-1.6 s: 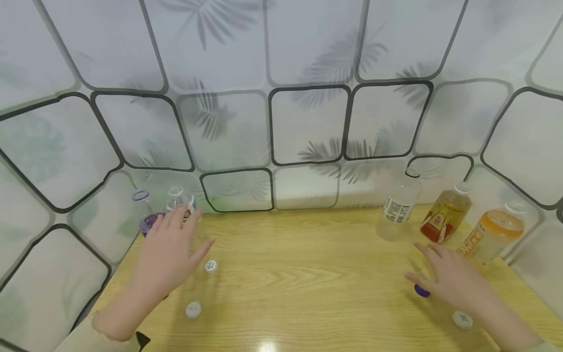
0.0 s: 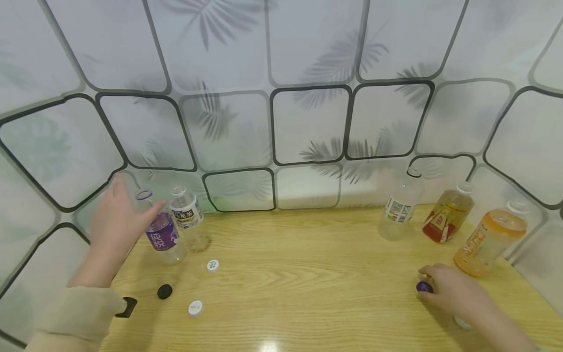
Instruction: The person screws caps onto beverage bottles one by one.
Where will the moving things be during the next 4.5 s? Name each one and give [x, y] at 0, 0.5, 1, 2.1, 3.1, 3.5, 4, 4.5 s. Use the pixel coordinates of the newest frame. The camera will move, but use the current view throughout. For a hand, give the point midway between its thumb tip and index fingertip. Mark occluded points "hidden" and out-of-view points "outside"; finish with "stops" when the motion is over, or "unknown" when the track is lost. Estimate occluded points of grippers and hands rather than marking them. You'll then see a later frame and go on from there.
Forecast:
clear bottle with purple label: [162, 232] [162, 232] [163, 231] [166, 236] [209, 228] [231, 225] [258, 227] [282, 233]
left hand: [142, 187] [151, 200] [157, 210] [167, 211] [215, 203] [237, 202] [264, 206] [291, 215]

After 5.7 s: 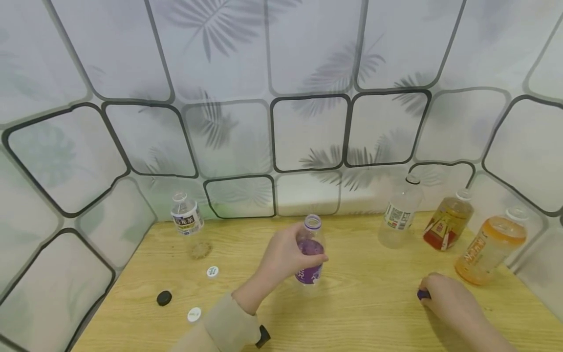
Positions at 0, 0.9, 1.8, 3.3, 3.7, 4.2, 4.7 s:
purple bottle cap: [423, 294] [422, 294] [403, 274] [350, 223] [337, 212] [323, 214] [315, 220]
right hand: [419, 301] [420, 299] [399, 278] [349, 228] [334, 216] [321, 214] [314, 220]

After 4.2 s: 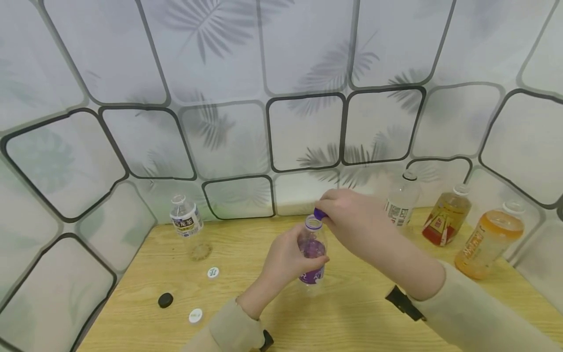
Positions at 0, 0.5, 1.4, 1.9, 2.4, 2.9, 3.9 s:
right hand: [318, 213] [311, 218] stops

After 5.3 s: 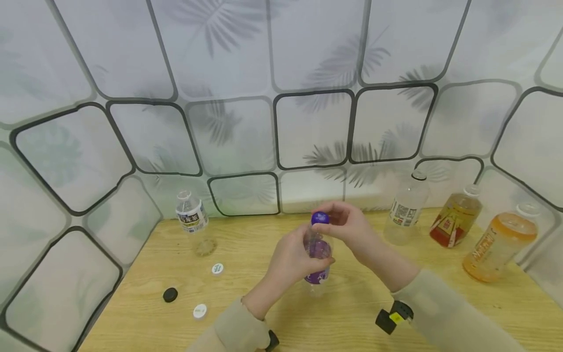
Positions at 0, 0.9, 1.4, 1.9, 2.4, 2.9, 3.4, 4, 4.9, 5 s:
clear bottle with purple label: [318, 261] [317, 262] [318, 262] [317, 261] [317, 261] [316, 261] [309, 258] [290, 247] [269, 235] [267, 235]
purple bottle cap: [320, 219] [319, 221] [320, 221] [319, 221] [318, 220] [319, 221] [310, 218] [289, 207] [266, 197] [265, 197]
left hand: [327, 247] [327, 248] [327, 247] [327, 251] [326, 247] [322, 249] [309, 247] [289, 235] [266, 223] [264, 222]
right hand: [313, 222] [314, 219] [313, 220] [316, 230] [321, 240] [321, 243] [315, 242] [297, 231] [275, 219] [273, 219]

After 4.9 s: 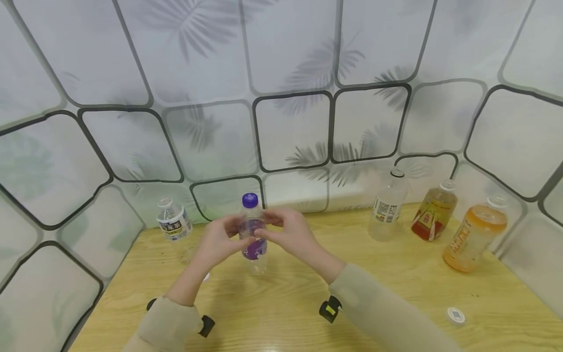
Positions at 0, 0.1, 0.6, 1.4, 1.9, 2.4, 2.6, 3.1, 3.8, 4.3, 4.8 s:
left hand: [250, 226] [248, 225] [245, 230] [246, 231] [244, 232] [236, 241] [229, 242] [207, 244] [182, 247] [172, 244] [170, 232]
right hand: [259, 222] [257, 222] [254, 224] [254, 224] [257, 228] [279, 240] [288, 244] [315, 257] [354, 270] [389, 279] [417, 286]

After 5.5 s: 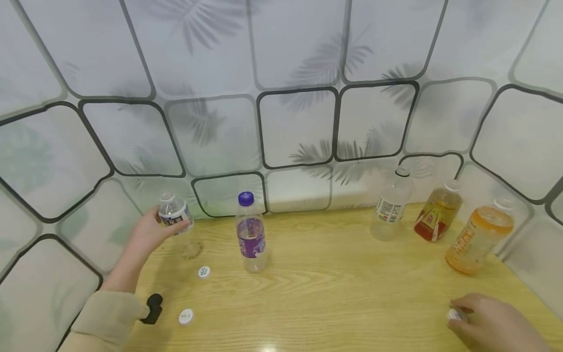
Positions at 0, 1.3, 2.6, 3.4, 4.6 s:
clear water bottle with white and blue label: [179, 223] [177, 225] [201, 243] [234, 243] [299, 256]
left hand: [178, 215] [179, 211] [204, 228] [239, 230] [305, 245]

